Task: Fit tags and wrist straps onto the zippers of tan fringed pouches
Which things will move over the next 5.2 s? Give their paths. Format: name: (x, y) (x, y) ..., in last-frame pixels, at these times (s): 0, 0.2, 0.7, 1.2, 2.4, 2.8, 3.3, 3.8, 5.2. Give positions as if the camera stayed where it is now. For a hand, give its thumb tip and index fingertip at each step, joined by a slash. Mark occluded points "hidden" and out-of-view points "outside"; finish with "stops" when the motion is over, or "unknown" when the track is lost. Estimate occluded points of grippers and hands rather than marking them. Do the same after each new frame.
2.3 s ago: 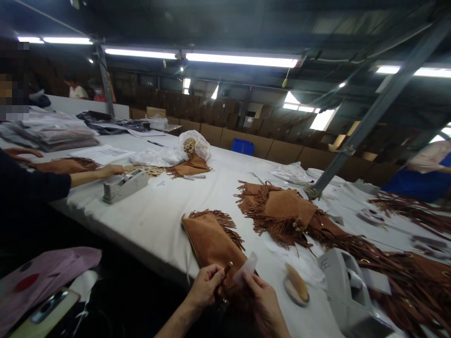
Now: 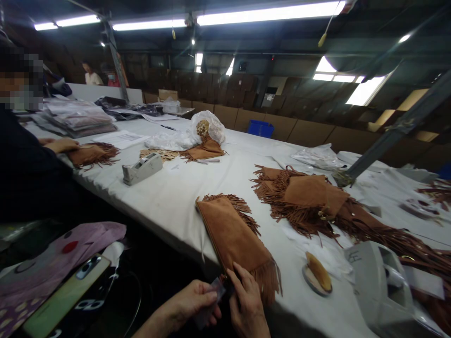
small translucent plastic sleeve: (214, 296) (214, 292) (212, 298) (208, 300) (207, 293) (209, 285) (216, 285) hidden (229, 290)
left hand: (230, 290)/(230, 300) (231, 283)/(232, 292) (236, 276)/(230, 288) (231, 272)/(228, 275) (227, 283)/(221, 286) (223, 278)/(228, 287) (223, 282)/(231, 283) (226, 292)/(237, 282) (245, 285)/(240, 299)
right hand: (247, 292)/(237, 269) (249, 291)/(237, 270) (246, 295)/(244, 282) (230, 279)/(230, 292) (225, 276)/(231, 290) (225, 277)/(228, 293) (225, 274)/(230, 289) (228, 269)/(231, 287) (254, 280)/(256, 305)

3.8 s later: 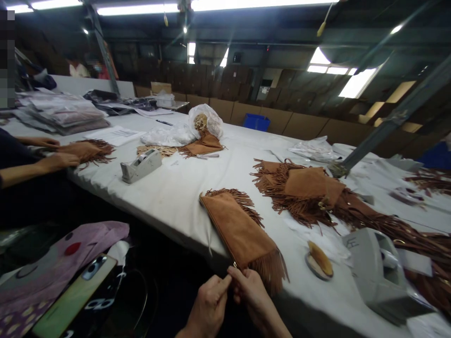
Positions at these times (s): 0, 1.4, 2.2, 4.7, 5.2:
small translucent plastic sleeve: hidden (240, 283) (238, 279) (233, 278) (229, 273)
left hand: (237, 285)/(247, 274) (255, 277)/(250, 290) (251, 275)/(246, 290) (246, 270)/(240, 279) unknown
right hand: (238, 263)/(242, 280) (263, 272)/(266, 295) (252, 272)/(252, 288) unknown

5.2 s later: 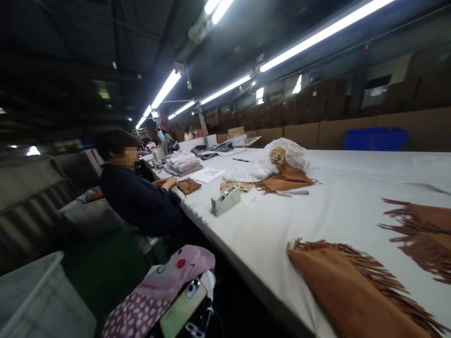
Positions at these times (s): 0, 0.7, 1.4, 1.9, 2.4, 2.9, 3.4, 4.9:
tan fringed suede pouch: (369, 333) (363, 325) (358, 322) (359, 324) (362, 325) (366, 331) (368, 330) (370, 336)

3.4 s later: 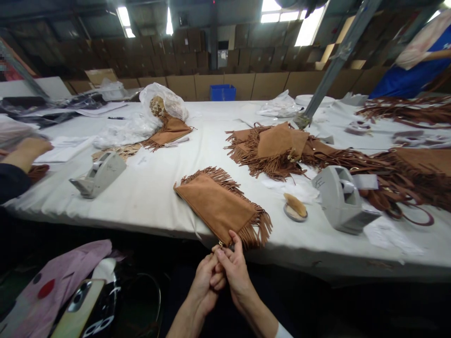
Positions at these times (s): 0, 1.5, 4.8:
tan fringed suede pouch: (221, 207) (223, 209) (197, 203)
left hand: (229, 248)/(228, 257) (225, 209)/(224, 215) (210, 205)/(212, 205)
right hand: (228, 248)/(239, 233) (261, 207)/(261, 200) (259, 190)/(259, 192)

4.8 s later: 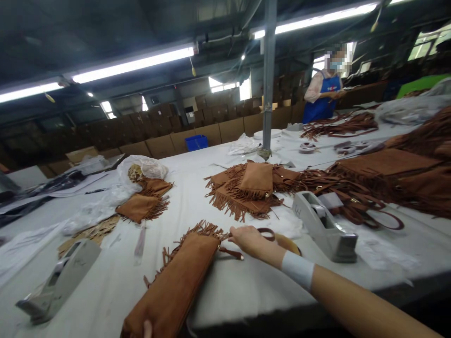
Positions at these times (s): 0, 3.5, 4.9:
tan fringed suede pouch: (175, 286) (173, 277) (173, 277)
brown wrist strap: (254, 235) (251, 262) (254, 275)
long translucent plastic sleeve: hidden (300, 266) (262, 269)
left hand: (189, 285)/(194, 281) (264, 262)/(267, 263) (266, 273)/(259, 261)
right hand: (242, 241)/(243, 243) (308, 253)/(303, 254) (263, 266)/(262, 262)

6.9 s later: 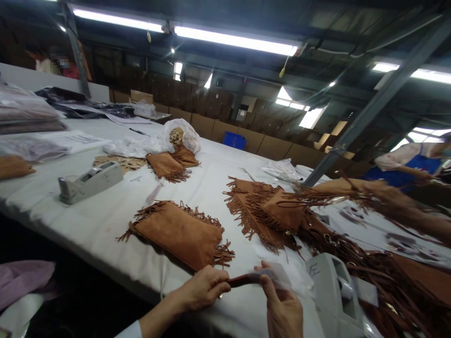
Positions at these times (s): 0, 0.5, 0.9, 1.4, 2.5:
tan fringed suede pouch: (179, 235) (179, 235) (179, 235) (179, 235) (179, 245)
brown wrist strap: (250, 278) (244, 292) (252, 287) (220, 310) (142, 333)
long translucent plastic sleeve: (275, 277) (268, 286) (263, 294) (222, 315) (140, 337)
left hand: (239, 286)/(235, 295) (235, 286)/(237, 286) (225, 275)/(225, 281) (213, 273)/(215, 273) (164, 313)/(161, 332)

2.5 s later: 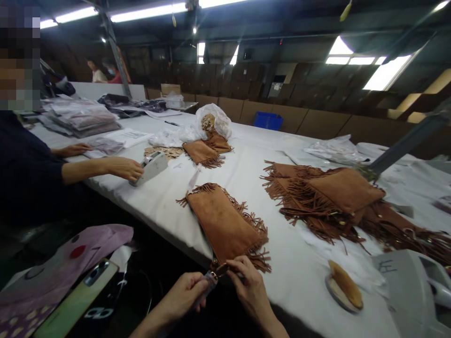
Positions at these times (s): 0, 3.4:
brown wrist strap: (206, 289) (221, 296)
long translucent plastic sleeve: (204, 292) (221, 296)
left hand: (220, 278)/(219, 292) (189, 272)/(193, 271)
right hand: (241, 270)/(234, 265) (232, 281)/(226, 276)

